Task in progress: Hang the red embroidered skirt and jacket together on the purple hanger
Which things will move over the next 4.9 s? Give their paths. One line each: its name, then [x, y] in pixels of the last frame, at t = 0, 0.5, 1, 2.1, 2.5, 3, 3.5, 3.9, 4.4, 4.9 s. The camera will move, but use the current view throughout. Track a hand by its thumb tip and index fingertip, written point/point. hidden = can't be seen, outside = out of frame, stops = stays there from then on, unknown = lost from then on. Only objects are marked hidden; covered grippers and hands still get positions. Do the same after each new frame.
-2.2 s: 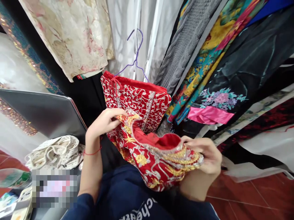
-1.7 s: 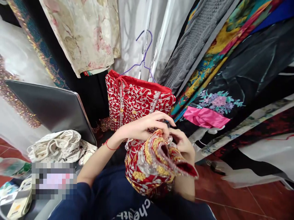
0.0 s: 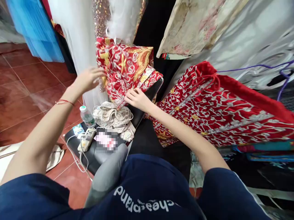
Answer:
red embroidered skirt: [221, 110] [221, 110] [232, 107] [229, 109] [252, 103] [247, 107] [253, 104] [251, 105] [259, 102] [260, 102]
left hand: [105, 79]/[105, 80] [174, 93]/[175, 94] [223, 63]/[216, 67] [215, 89]/[215, 82] [211, 94]/[218, 82] [199, 94]/[216, 82] [217, 95]/[216, 83] [221, 82]/[215, 86] [224, 82]/[215, 87] [223, 82]/[215, 87]
right hand: [129, 97]/[125, 100] [152, 113]/[148, 111] [194, 110]/[189, 110] [249, 134]/[232, 137] [233, 122]/[227, 120] [221, 110]/[208, 117] [207, 118]/[196, 122] [207, 105]/[201, 105] [216, 92]/[212, 95] [218, 92]/[214, 95]

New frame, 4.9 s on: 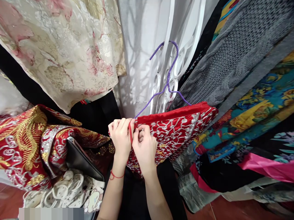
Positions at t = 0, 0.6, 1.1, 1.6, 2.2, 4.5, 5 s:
red embroidered skirt: [166, 133] [166, 136] [163, 134] [156, 136] [151, 142] [75, 172] outside
left hand: [133, 121]/[134, 124] [132, 119]/[133, 125] [133, 124]/[133, 120] [121, 113]/[120, 107] [111, 115]/[115, 116] outside unknown
right hand: [136, 130]/[136, 132] [138, 148]/[138, 153] [140, 147]/[139, 151] [174, 142]/[173, 143] [195, 134]/[203, 134] unknown

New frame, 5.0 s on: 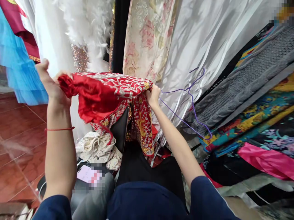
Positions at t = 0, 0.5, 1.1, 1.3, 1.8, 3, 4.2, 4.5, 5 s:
red embroidered skirt: [115, 95] [106, 111] [109, 111] [110, 110] [113, 109] [169, 143] [170, 136] [169, 139] [172, 141]
left hand: [50, 62]/[70, 78] [101, 112]/[96, 112] [102, 123]/[83, 112] [106, 124]/[87, 109] [96, 119]/[96, 110] [158, 165]/[155, 133] [174, 110]/[174, 103] [171, 113]/[167, 108] [172, 117]/[167, 112]
right hand: [149, 90]/[145, 86] [119, 111]/[120, 98] [135, 114]/[131, 104] [136, 116]/[132, 105] [132, 113]/[128, 106] [195, 124]/[189, 122] [193, 156]/[190, 156] [194, 156]/[187, 146] [216, 146]/[214, 142]

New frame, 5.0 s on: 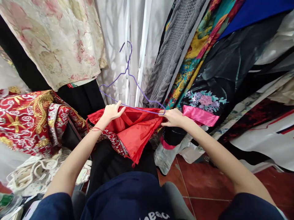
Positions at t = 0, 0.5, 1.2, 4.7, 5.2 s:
red embroidered skirt: [129, 131] [131, 130] [130, 124] [123, 114] [122, 108]
left hand: [124, 108]/[119, 103] [123, 107]/[120, 109] [124, 108]/[120, 109] unknown
right hand: [162, 121]/[160, 118] [168, 113]/[163, 114] [156, 90]/[157, 92] [137, 86]/[142, 90] [138, 88]/[143, 91]

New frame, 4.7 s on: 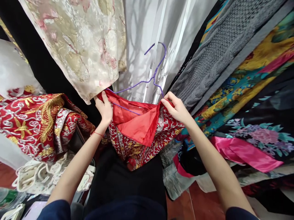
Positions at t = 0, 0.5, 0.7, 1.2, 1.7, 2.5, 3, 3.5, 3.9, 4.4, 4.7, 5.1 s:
red embroidered skirt: [139, 131] [139, 128] [134, 127] [137, 125] [139, 126] [138, 128] [137, 125] [141, 124] stops
right hand: [162, 100]/[167, 105] [163, 102]/[169, 106] [177, 98]/[176, 103] [179, 108]/[177, 107] [171, 125]/[162, 122] [120, 99]/[123, 92] [126, 93]/[124, 92] [130, 96]/[125, 95] [130, 98]/[124, 95] [131, 98]/[123, 95] [129, 98]/[123, 95] [125, 96]/[123, 96]

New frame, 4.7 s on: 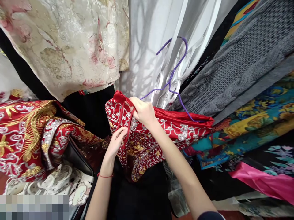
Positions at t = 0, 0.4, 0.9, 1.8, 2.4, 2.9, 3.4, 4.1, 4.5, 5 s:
red embroidered skirt: [148, 137] [146, 139] [145, 142] [144, 145] [143, 140] [145, 136] [145, 134] [147, 137] [151, 133] [152, 133]
left hand: [127, 130]/[128, 133] [128, 126]/[129, 129] [128, 120]/[128, 123] [122, 126]/[123, 127] [125, 124]/[122, 125] [121, 96]/[119, 98] [112, 95]/[113, 98] [119, 118]/[122, 122] [126, 127]/[120, 120] [124, 144]/[127, 149]
right hand: [133, 105]/[126, 101] [128, 104]/[126, 102] [129, 108]/[125, 103] [125, 126]/[121, 125] [134, 113]/[131, 106] [200, 115]/[200, 124] [208, 100]/[199, 109] [134, 113]/[131, 112] [134, 125]/[131, 124] [121, 131]/[117, 138]

